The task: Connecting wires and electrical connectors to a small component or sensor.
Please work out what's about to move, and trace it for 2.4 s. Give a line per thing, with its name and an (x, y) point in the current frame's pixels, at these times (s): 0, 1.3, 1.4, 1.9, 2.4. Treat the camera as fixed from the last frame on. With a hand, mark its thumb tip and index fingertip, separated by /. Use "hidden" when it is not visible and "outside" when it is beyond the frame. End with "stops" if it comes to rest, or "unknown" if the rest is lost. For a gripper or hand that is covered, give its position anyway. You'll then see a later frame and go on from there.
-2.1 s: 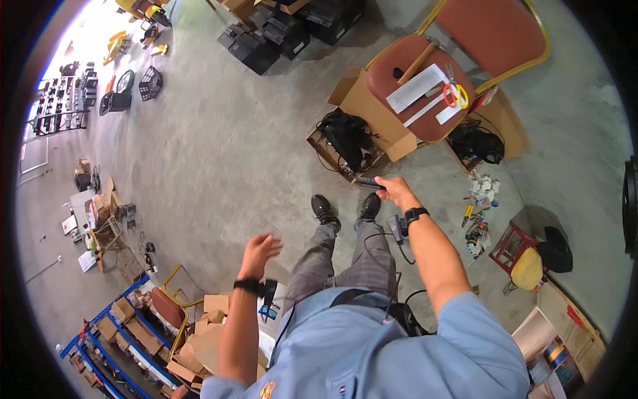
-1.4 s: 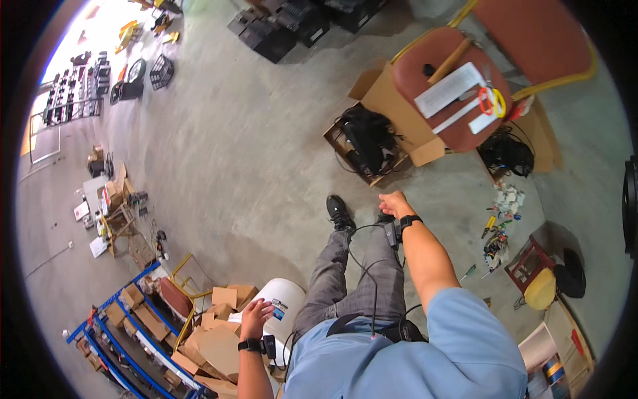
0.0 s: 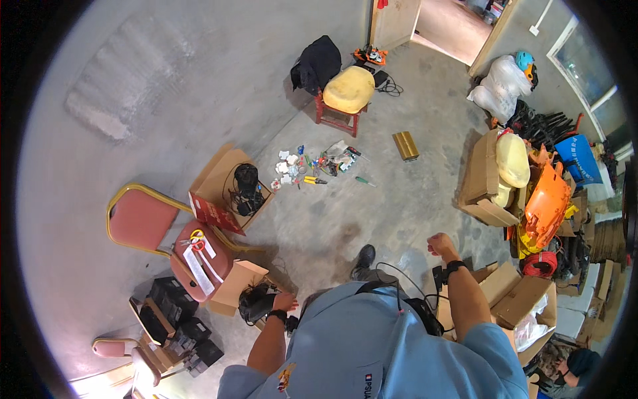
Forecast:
left hand: (293, 295)/(296, 297) (336, 143)/(337, 147) (325, 147)/(325, 153) (365, 86)/(362, 90) (410, 65)/(408, 68)
right hand: (427, 240)/(428, 242) (438, 159)/(438, 163) (439, 154)/(438, 159) (455, 120)/(455, 124) (452, 159)/(449, 162)

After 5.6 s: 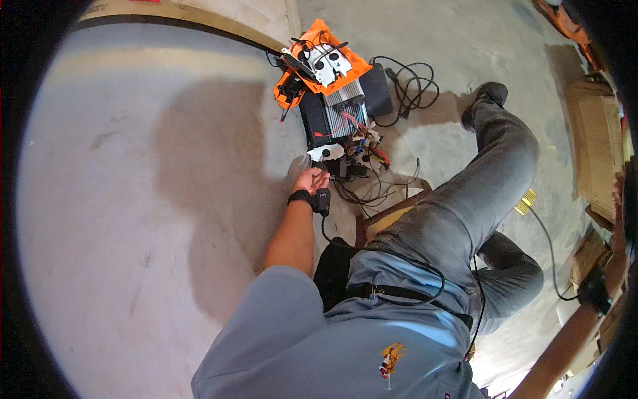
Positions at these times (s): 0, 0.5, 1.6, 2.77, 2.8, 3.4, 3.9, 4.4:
oval black display unit with white backing and attached cable: (326, 153) (321, 153) (402, 77) (625, 202) (622, 201) (612, 191) (613, 192) (603, 185)
left hand: (315, 167)/(318, 168) (324, 163)/(327, 167) (362, 83)/(371, 87) (621, 193)/(619, 198) (617, 190)/(616, 196) (594, 181)/(593, 184) (595, 182)/(594, 186) (591, 191)/(589, 194)
right hand: (623, 183)/(622, 169) (536, 198)/(530, 196) (555, 215)/(548, 207) (600, 237)/(601, 228) (598, 235)/(598, 226) (581, 210)/(580, 212) (586, 214)/(583, 211) (575, 216)/(570, 217)

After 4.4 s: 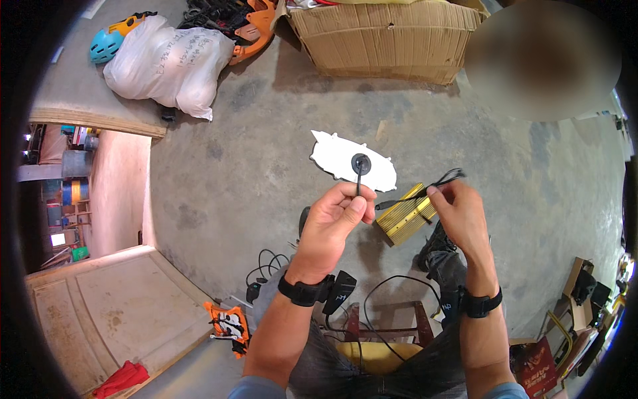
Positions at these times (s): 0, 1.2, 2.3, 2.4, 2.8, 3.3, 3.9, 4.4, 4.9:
oval black display unit with white backing and attached cable: (355, 163) (416, 179) (406, 156) (390, 175) (415, 172) (417, 167) (415, 170) (419, 177) (401, 168)
left hand: (361, 201)/(373, 196) (366, 205)/(363, 181) (398, 234)/(408, 217) (391, 224)/(399, 207) (394, 217)/(397, 212) (399, 212)/(400, 209) (399, 214)/(395, 213) (398, 217)/(401, 223) (397, 218)/(395, 216)
right hand: (437, 184)/(443, 184) (448, 172)/(426, 163) (461, 159)/(428, 161) (435, 171)/(410, 181) (399, 193)/(397, 207) (407, 187)/(400, 196) (408, 190)/(401, 199) (413, 193)/(403, 200) (402, 189)/(402, 210)

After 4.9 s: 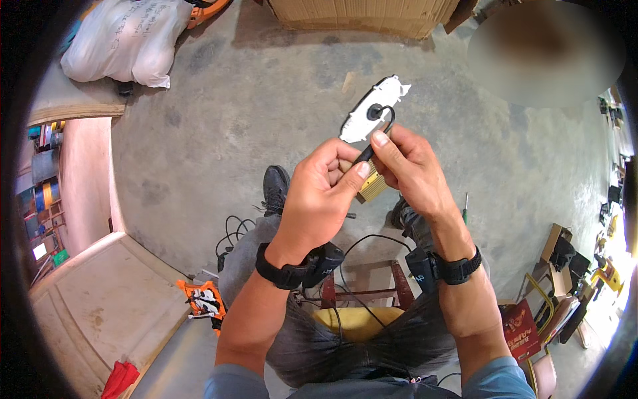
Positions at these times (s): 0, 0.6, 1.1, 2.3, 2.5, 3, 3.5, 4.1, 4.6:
oval black display unit with white backing and attached cable: (373, 110) (401, 119) (406, 125) (292, 118) (323, 99) (312, 103) (306, 109) (282, 126) (282, 130)
left hand: (369, 166)/(367, 165) (371, 156)/(360, 166) (361, 149)/(365, 179) (331, 129)/(358, 129) (332, 128)/(364, 123) (331, 125)/(359, 133) (328, 115)/(348, 124) (313, 113)/(335, 123) (316, 110)/(342, 122)
right hand: (374, 133)/(375, 159) (377, 129)/(385, 178) (379, 132)/(382, 177) (357, 152)/(344, 172) (363, 152)/(345, 179) (356, 153)/(343, 181) (339, 159)/(343, 158) (343, 148)/(336, 177) (346, 154)/(342, 158)

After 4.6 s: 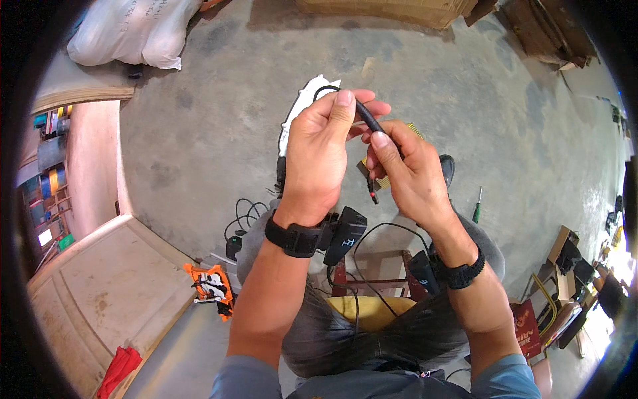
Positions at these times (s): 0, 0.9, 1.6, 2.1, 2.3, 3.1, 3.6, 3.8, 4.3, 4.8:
oval black display unit with white backing and attached cable: (307, 108) (343, 79) (360, 75) (345, 74) (353, 69) (317, 97) (325, 88) (318, 93) (334, 97) (308, 102)
left hand: (346, 89)/(371, 103) (340, 93)/(371, 107) (360, 105)/(390, 112) (359, 99)/(380, 114) (357, 93)/(377, 105) (316, 105)/(337, 103) (343, 115)/(364, 105) (347, 114)/(366, 108) (342, 114)/(361, 111) (326, 111)/(339, 107)
right hand: (374, 137)/(367, 141) (366, 148)/(366, 144) (388, 137)/(363, 161) (364, 145)/(357, 154) (363, 140)/(366, 140) (370, 159)/(367, 156) (399, 105)/(391, 152) (394, 109)/(388, 149) (381, 119)/(371, 142) (414, 108)/(405, 91)

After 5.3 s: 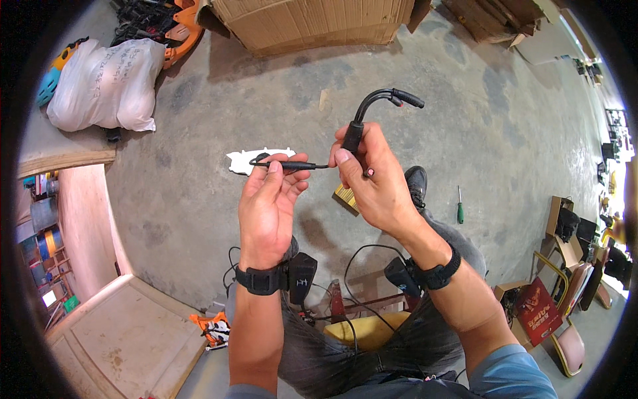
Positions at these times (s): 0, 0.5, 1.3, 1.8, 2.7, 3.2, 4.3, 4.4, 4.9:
oval black display unit with white backing and attached cable: (261, 162) (264, 162) (257, 159) (256, 155) (260, 160) (292, 129) (254, 127) (254, 127) (257, 132)
left hand: (273, 163)/(285, 156) (274, 165)/(285, 157) (274, 159)/(297, 148) (271, 158)/(296, 145) (293, 159)/(307, 154) (275, 161)/(282, 158) (259, 159)/(219, 139) (259, 159)/(219, 139) (260, 161)/(225, 136)
right hand: (339, 153)/(343, 140) (336, 159)/(338, 142) (350, 184)/(317, 149) (347, 177)/(323, 145) (319, 191)/(323, 186) (337, 153)/(322, 169) (337, 169)/(331, 173) (337, 169)/(332, 173) (336, 178)/(335, 179)

